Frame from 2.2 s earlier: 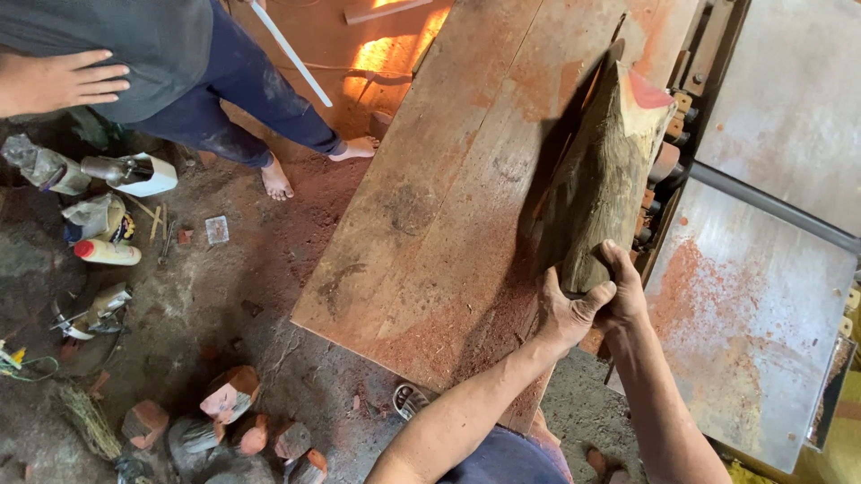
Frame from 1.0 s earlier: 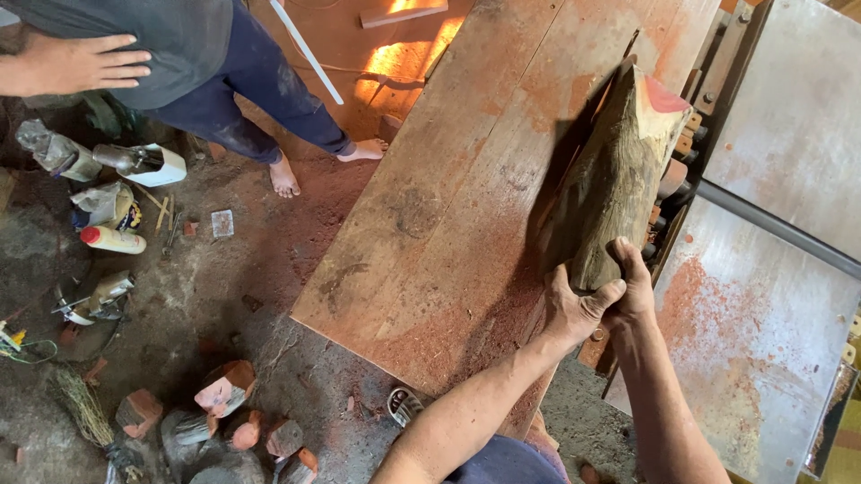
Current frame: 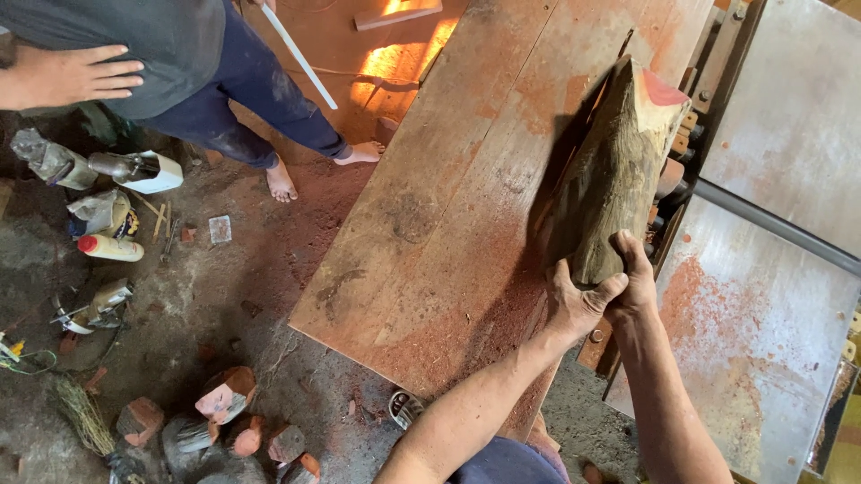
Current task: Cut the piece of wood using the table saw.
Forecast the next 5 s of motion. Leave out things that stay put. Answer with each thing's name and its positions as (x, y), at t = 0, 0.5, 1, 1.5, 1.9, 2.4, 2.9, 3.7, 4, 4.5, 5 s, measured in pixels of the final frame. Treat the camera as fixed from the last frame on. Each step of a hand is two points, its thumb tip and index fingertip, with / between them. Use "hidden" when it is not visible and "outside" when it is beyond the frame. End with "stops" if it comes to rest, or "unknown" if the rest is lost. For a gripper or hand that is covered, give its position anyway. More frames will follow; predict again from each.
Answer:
bark-covered log with red heartwood: (615, 175) (618, 172) (622, 167) (624, 164) (626, 158) (627, 152) (630, 147) (630, 139) (632, 137) (635, 131) (646, 115)
left hand: (626, 270)/(570, 254) (631, 263)/(570, 246) (632, 262)/(578, 246) (633, 254)/(583, 240) (636, 250)/(588, 236) (636, 246)/(590, 233) (638, 243)/(591, 228) (638, 233)/(595, 222) (646, 226)/(601, 216) (645, 223)/(597, 210) (656, 204)/(604, 198)
right hand: (617, 225)/(602, 236) (618, 216)/(606, 228) (622, 211)/(611, 224) (622, 203)/(609, 214) (626, 198)/(612, 210) (629, 195)/(612, 205) (629, 191)/(613, 202) (633, 181)/(617, 194) (635, 180)/(623, 191) (637, 171)/(624, 186) (637, 151)/(626, 160)

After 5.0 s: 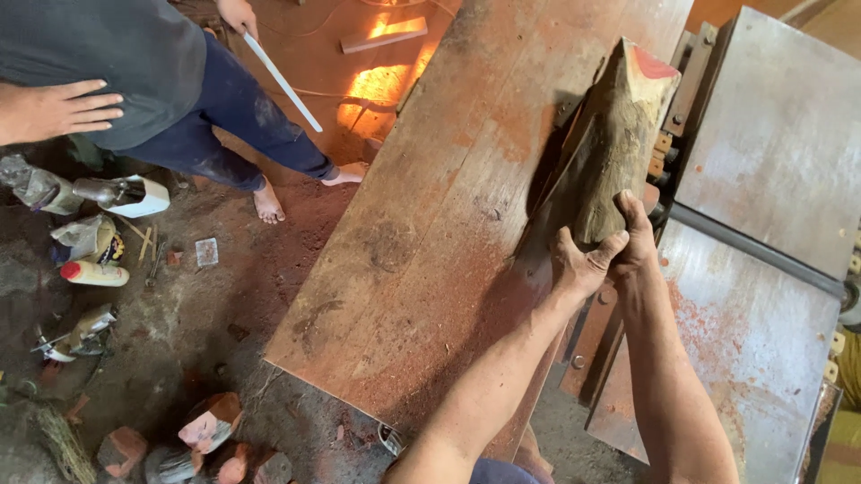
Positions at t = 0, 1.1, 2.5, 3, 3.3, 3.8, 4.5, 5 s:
bark-covered log with red heartwood: (612, 145) (464, 428) (440, 337) (465, 319) (470, 317) (483, 297) (493, 283) (498, 272)
left hand: (624, 234)/(577, 225) (410, 453)/(425, 440) (401, 471)/(395, 380) (425, 447)/(414, 363) (422, 438)/(430, 364) (436, 410)/(435, 339) (444, 397)/(443, 326) (447, 384)/(446, 315)
right hand: (603, 182)/(595, 188) outside (403, 413)/(375, 422) (434, 410)/(404, 425) (420, 395)/(414, 372) (433, 370)/(435, 354) (445, 358)/(449, 344) (449, 344)/(451, 329)

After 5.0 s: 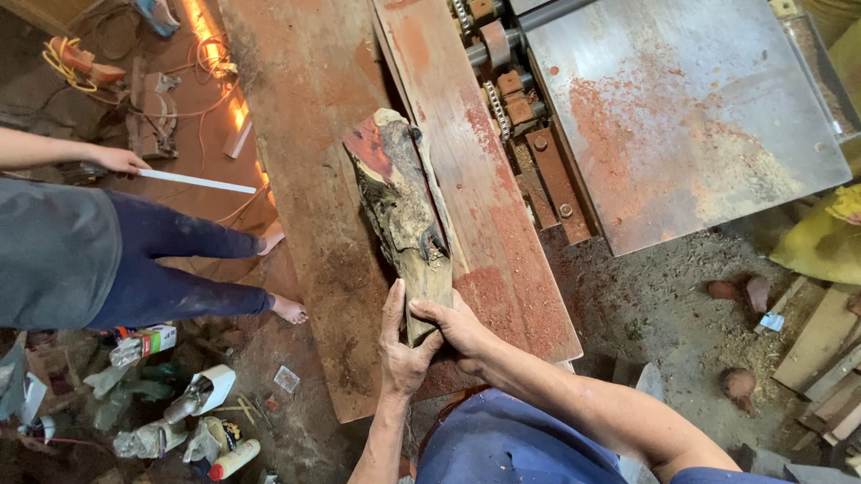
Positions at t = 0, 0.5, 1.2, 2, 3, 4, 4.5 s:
bark-covered log with red heartwood: (405, 218) (404, 215) (401, 210) (393, 199) (386, 167) (376, 165) (369, 146)
thin wood offcut slab: hidden hidden hidden hidden hidden (411, 139) (413, 109)
left hand: (443, 330)/(400, 284) (447, 330)/(402, 279) (439, 325)/(398, 278) (435, 305)/(393, 261) (430, 266)/(387, 224) (430, 248)/(383, 222) (412, 227)/(372, 201)
right hand: (413, 303)/(419, 288) (408, 298)/(423, 288) (410, 296)/(419, 280) (402, 277)/(405, 268) (395, 242)/(411, 247) (421, 177)/(423, 180) (427, 157)/(429, 164)

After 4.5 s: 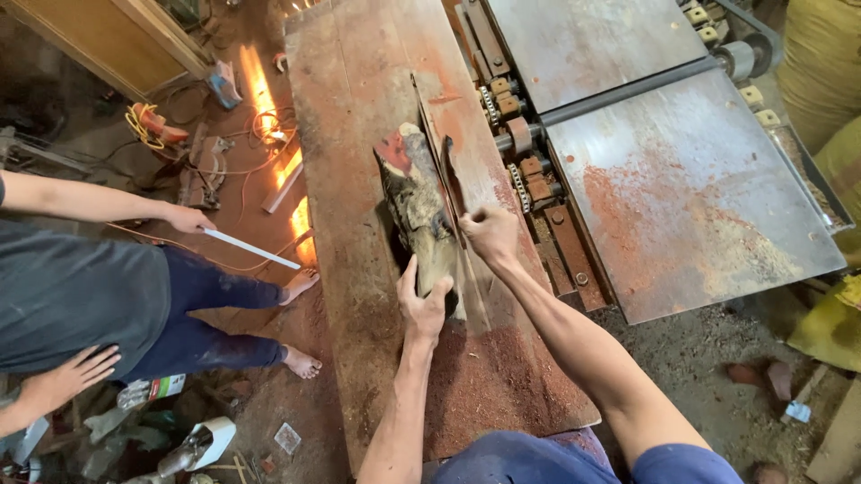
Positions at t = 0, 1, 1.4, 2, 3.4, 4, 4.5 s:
bark-covered log with red heartwood: (417, 208) (424, 324) (442, 325) (455, 448) (487, 351) stops
thin wood offcut slab: (455, 181) (609, 363) hidden hidden hidden hidden hidden
left hand: (449, 279)/(414, 255) (472, 389)/(446, 354) (458, 426)/(418, 394) outside (430, 408)/(436, 377) (443, 415)/(418, 368) (445, 410)/(421, 362)
right hand: (464, 221)/(465, 227) (656, 432)/(651, 417) outside (546, 379)/(542, 335) (590, 405)/(593, 325) (612, 408)/(566, 301) (613, 414)/(567, 306)

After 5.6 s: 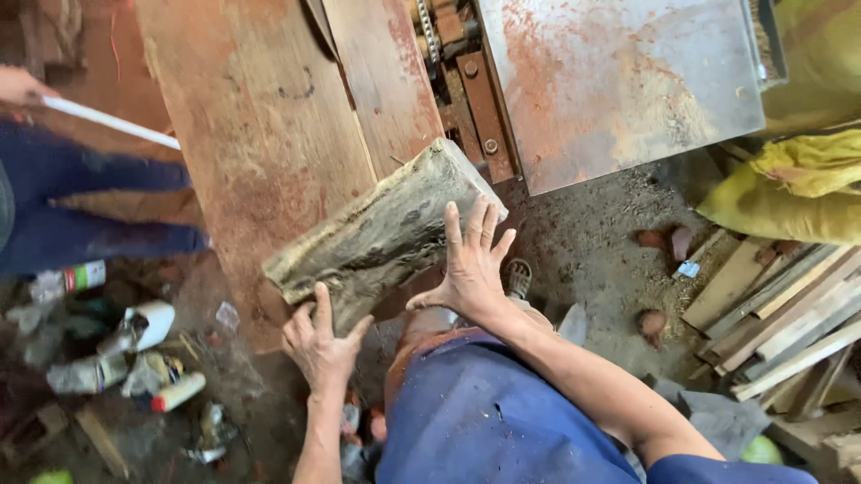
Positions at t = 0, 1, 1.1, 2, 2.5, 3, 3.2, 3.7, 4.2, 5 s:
bark-covered log with red heartwood: (383, 235) (370, 231) (371, 232) (366, 181) (366, 181) (357, 156) (345, 129) (331, 104) (326, 92) (330, 88)
left hand: (372, 321)/(323, 289) (360, 299)/(337, 278) (383, 280)/(371, 277) (379, 202)/(369, 210) (386, 206)/(377, 216) (329, 223)/(282, 189) (323, 197)/(271, 159) (314, 173)/(261, 133) (310, 164)/(257, 123) (306, 157)/(249, 119)
right hand: (411, 309)/(453, 202) (395, 272)/(459, 199) (390, 273)/(457, 199) (424, 203)/(472, 126) (421, 203)/(471, 125) (424, 200)/(442, 111) (412, 172)/(428, 78) (399, 145)/(411, 44) (397, 135)/(408, 32) (432, 123)/(403, 35)

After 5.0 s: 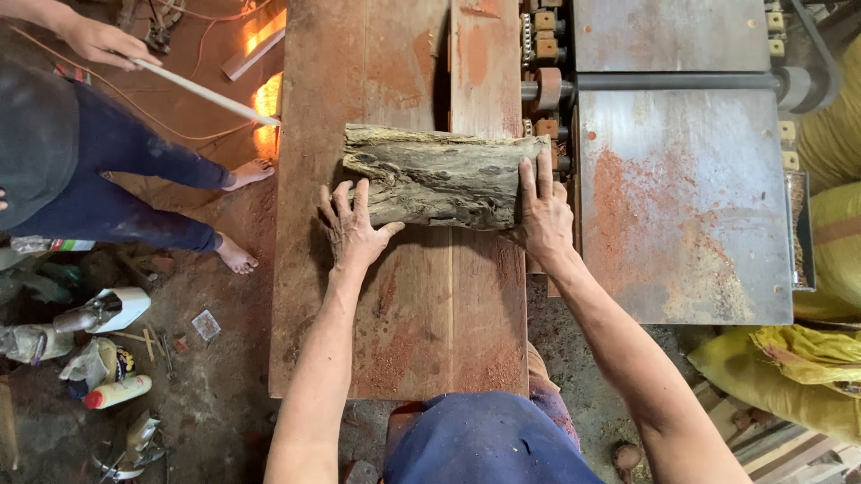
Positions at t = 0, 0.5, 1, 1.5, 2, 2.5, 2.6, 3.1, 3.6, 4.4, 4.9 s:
bark-covered log with red heartwood: (445, 179) (445, 172) (445, 168) (444, 161) (445, 156) (445, 151) (446, 151) (445, 145) (445, 139) (445, 130) (444, 126)
left hand: (400, 227)/(367, 181) (401, 221)/(368, 177) (401, 215)/(369, 173) (402, 209)/(369, 165) (402, 204)/(370, 162) (402, 200)/(369, 155) (402, 199)/(369, 155) (403, 194)/(369, 149) (404, 188)/(369, 141) (406, 178)/(369, 130) (405, 174)/(369, 125)
right hand: (518, 232)/(527, 162) (517, 229)/(525, 155) (516, 226)/(525, 151) (515, 221)/(526, 144) (516, 215)/(526, 138) (516, 211)/(525, 133) (516, 210)/(524, 131) (516, 206)/(525, 127) (516, 200)/(523, 118) (515, 193)/(524, 111) (514, 187)/(524, 106)

